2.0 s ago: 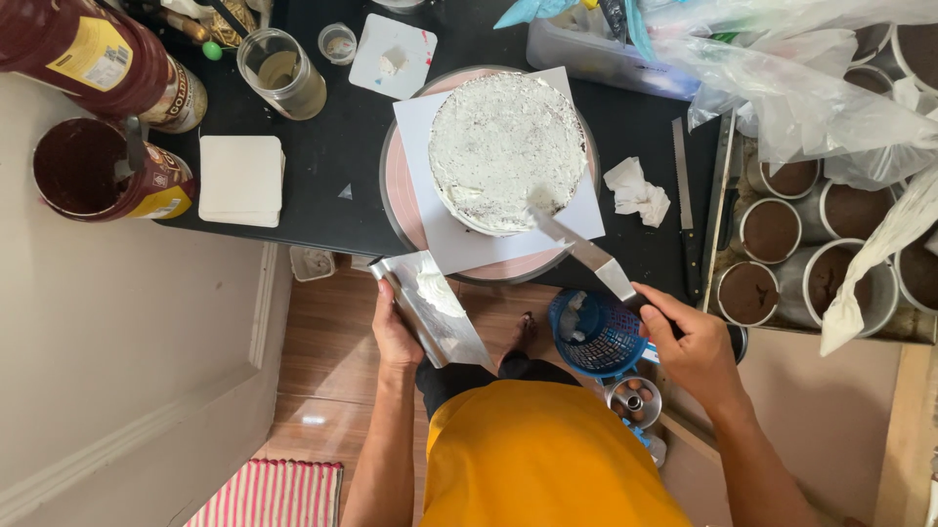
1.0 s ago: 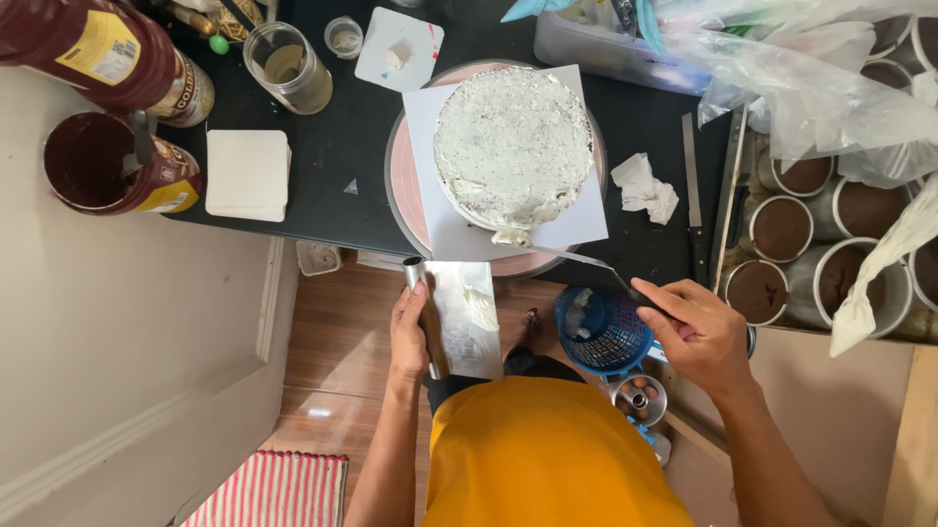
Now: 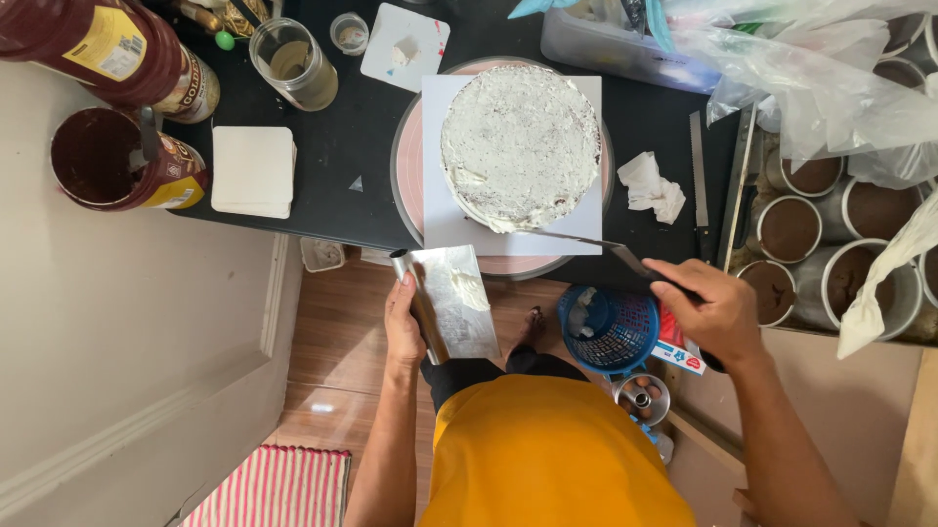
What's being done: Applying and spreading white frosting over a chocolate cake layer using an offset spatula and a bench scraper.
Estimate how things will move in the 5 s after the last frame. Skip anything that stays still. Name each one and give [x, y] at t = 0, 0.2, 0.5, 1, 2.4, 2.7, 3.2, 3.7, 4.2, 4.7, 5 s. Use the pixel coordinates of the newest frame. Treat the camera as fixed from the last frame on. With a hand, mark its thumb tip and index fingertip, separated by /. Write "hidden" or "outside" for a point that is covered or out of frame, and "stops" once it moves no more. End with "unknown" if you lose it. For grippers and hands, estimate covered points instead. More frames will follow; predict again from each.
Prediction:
offset spatula with black handle: [616, 249] [657, 259] [588, 301] [629, 273] [682, 245] [652, 270] [669, 249] [670, 260] [674, 239] [642, 250] [640, 253]
left hand: [408, 276]/[426, 272] [393, 273]/[412, 269] [401, 276]/[419, 270] [417, 279]/[442, 271] [400, 281]/[425, 273] [401, 275]/[425, 263] [398, 284]/[427, 267] [393, 276]/[419, 263] [402, 276]/[427, 265] [396, 273]/[420, 261] [392, 271]/[415, 256]
right hand: [656, 287]/[651, 262] [691, 296]/[687, 267] [629, 337]/[627, 307] [656, 308]/[658, 279] [708, 279]/[704, 264] [686, 296]/[681, 280] [702, 282]/[700, 269] [710, 290]/[708, 278] [700, 287]/[704, 256] [670, 282]/[679, 254] [660, 286]/[670, 260]

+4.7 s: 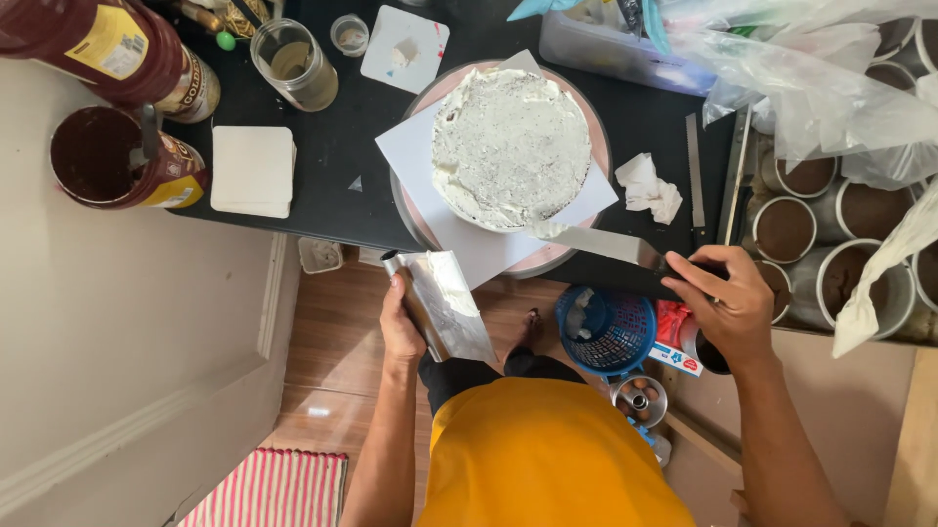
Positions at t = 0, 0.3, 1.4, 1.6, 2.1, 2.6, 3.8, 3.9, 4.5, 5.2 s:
offset spatula with black handle: [633, 250] [632, 254] [766, 278] [689, 304] [702, 230] [740, 221] stops
metal bench scraper: [440, 306] [436, 303] [496, 336] [540, 351] [519, 347] [702, 325] [622, 242] [621, 242] [621, 255] [619, 254]
left hand: [393, 279]/[418, 266] [390, 276]/[412, 261] [454, 270]/[489, 284] [506, 278]/[532, 296] [462, 286]/[499, 291] [626, 299]/[650, 296] [401, 236]/[431, 246] [399, 240]/[431, 246] [408, 251]/[444, 257] [419, 256]/[455, 269]
right hand: [665, 282]/[672, 253] [655, 285]/[664, 259] [721, 321]/[732, 290] [645, 323]/[653, 301] [676, 270]/[686, 243] [620, 356]/[645, 315] [602, 278]/[616, 259] [602, 279]/[616, 260] [600, 287]/[614, 274] [596, 288]/[610, 273]

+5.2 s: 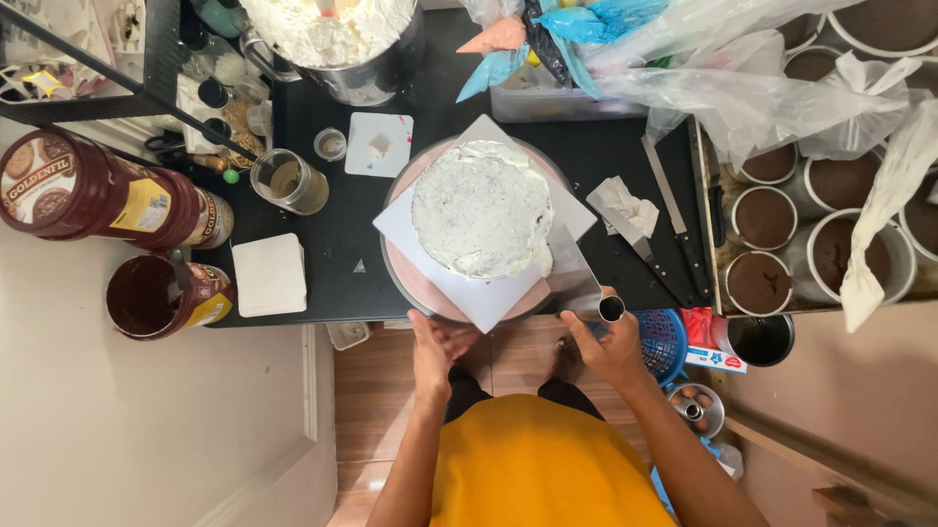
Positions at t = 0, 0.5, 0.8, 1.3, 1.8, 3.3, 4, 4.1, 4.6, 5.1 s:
metal bench scraper: [580, 280] [571, 279] [571, 280] [569, 280] [567, 282] [563, 290] [550, 294] [549, 293] [549, 303] [536, 309]
left hand: [410, 314]/[450, 317] [418, 318]/[462, 324] [422, 318]/[461, 326] [410, 321]/[452, 318] [411, 325]/[451, 321] [431, 321]/[468, 326] [416, 321]/[460, 319] [422, 322]/[467, 325] [407, 324]/[457, 318] [418, 324]/[472, 323]
right hand: [567, 315]/[577, 298] [559, 315]/[569, 298] [557, 314]/[568, 296] [557, 316]/[567, 294] [555, 318]/[566, 295] [547, 323]/[562, 296] [532, 327]/[549, 296] [532, 327]/[549, 297] [533, 335]/[548, 317] [523, 341]/[538, 321]

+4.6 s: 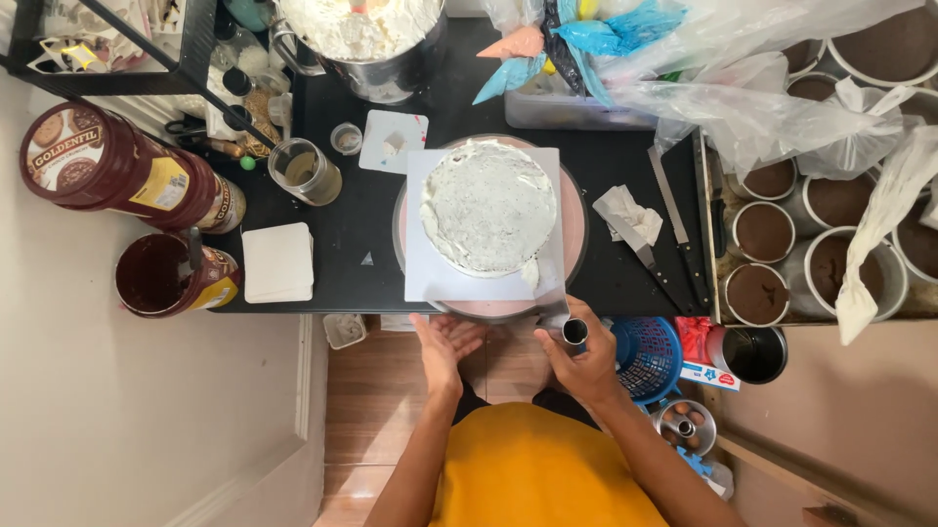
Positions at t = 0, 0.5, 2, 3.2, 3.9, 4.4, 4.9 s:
offset spatula with black handle: [643, 253] [643, 253] hidden [680, 237] [585, 212] [555, 240] [498, 268]
metal bench scraper: [555, 300] [543, 305] [500, 365] [411, 323] [419, 332] [417, 326] [420, 338]
left hand: [412, 317]/[461, 315] [423, 317]/[475, 321] [444, 359]/[480, 352] [362, 297]/[395, 280] [358, 308]/[397, 287] [354, 303]/[392, 283] [366, 301]/[397, 292]
right hand: [538, 331]/[554, 313] [529, 335]/[544, 317] [501, 393]/[515, 366] [676, 281]/[694, 261] [625, 240]/[629, 208] [596, 267]/[593, 235] [558, 303]/[538, 279]

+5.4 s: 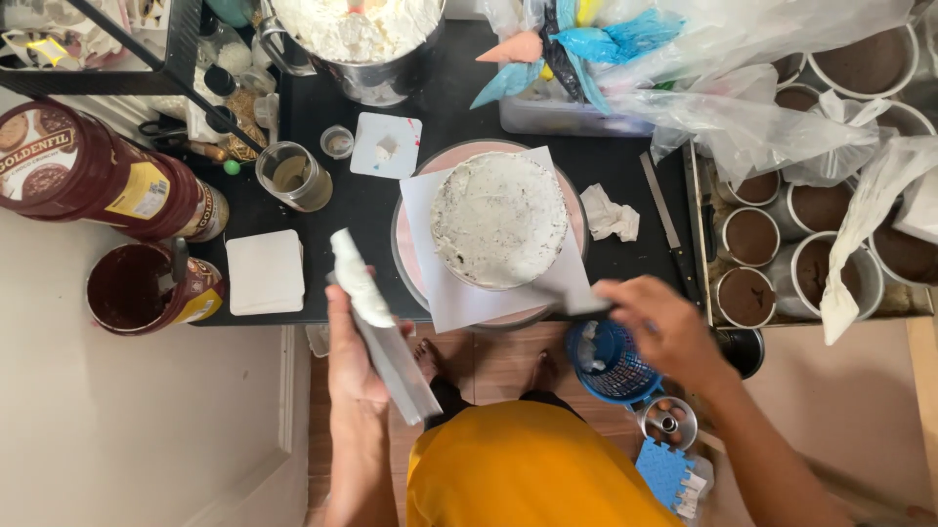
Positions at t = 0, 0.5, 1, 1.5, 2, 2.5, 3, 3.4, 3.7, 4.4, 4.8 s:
offset spatula with black handle: [572, 302] [591, 207] [553, 245] [561, 180] [540, 204] [530, 280] [492, 313] [587, 265] [582, 202] [537, 176] [509, 200]
metal bench scraper: [381, 331] [399, 328] [394, 322] [398, 327] [385, 308] [378, 333] [467, 359] [409, 340] [403, 336] [407, 350] [409, 348]
left hand: [335, 289]/[377, 277] [350, 303]/[384, 285] [338, 302]/[370, 282] [339, 306]/[369, 286] [324, 289]/[357, 268] [318, 312]/[349, 291] [408, 299]/[448, 291] [343, 320]/[377, 294] [344, 332]/[369, 303] [346, 349]/[371, 320] [346, 347]/[370, 318]
right hand: [621, 307]/[604, 278] [632, 235]/[632, 208] [589, 269]/[581, 239] [600, 198]/[598, 173] [579, 215]/[570, 194] [582, 275]/[562, 258] [543, 325]/[526, 296] [629, 281]/[613, 258] [628, 227]/[621, 203] [575, 193]/[571, 171] [551, 209]/[542, 191]

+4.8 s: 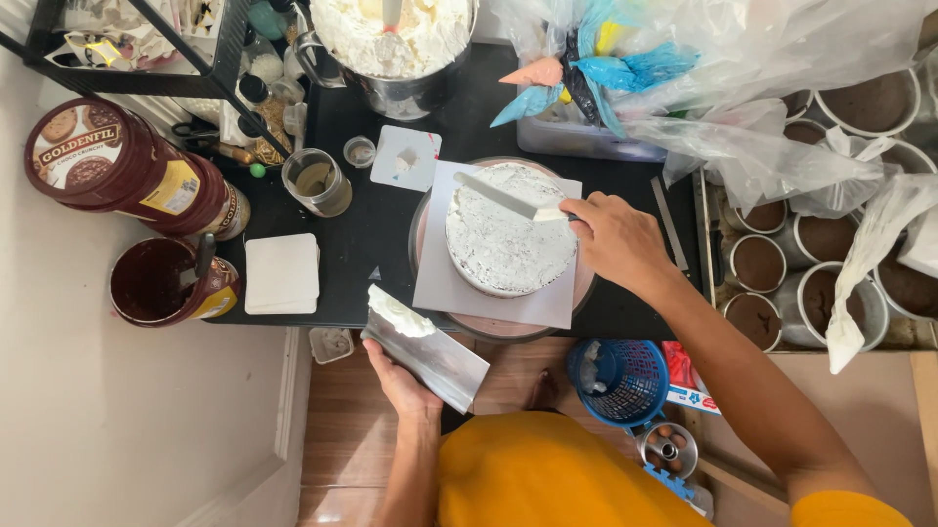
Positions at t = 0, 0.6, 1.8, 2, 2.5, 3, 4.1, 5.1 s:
offset spatula with black handle: [535, 212] [540, 290] [605, 219] [590, 206] [549, 225] [537, 282] [589, 174] [541, 171]
metal bench scraper: [424, 351] [407, 344] [413, 332] [396, 329] [433, 347] [432, 343] [441, 343] [429, 328]
left hand: [363, 345]/[386, 319] [344, 334]/[374, 305] [359, 328]/[381, 301] [344, 326]/[368, 297] [377, 340]/[400, 315] [377, 319]/[410, 303] [387, 320]/[416, 303] [369, 311]/[399, 295]
right hand: [575, 223]/[567, 206] [598, 290]/[576, 274] [653, 245]/[645, 221] [629, 225]/[622, 200] [591, 238]/[580, 217] [591, 298]/[567, 283] [638, 191]/[631, 170] [592, 164]/[577, 156]

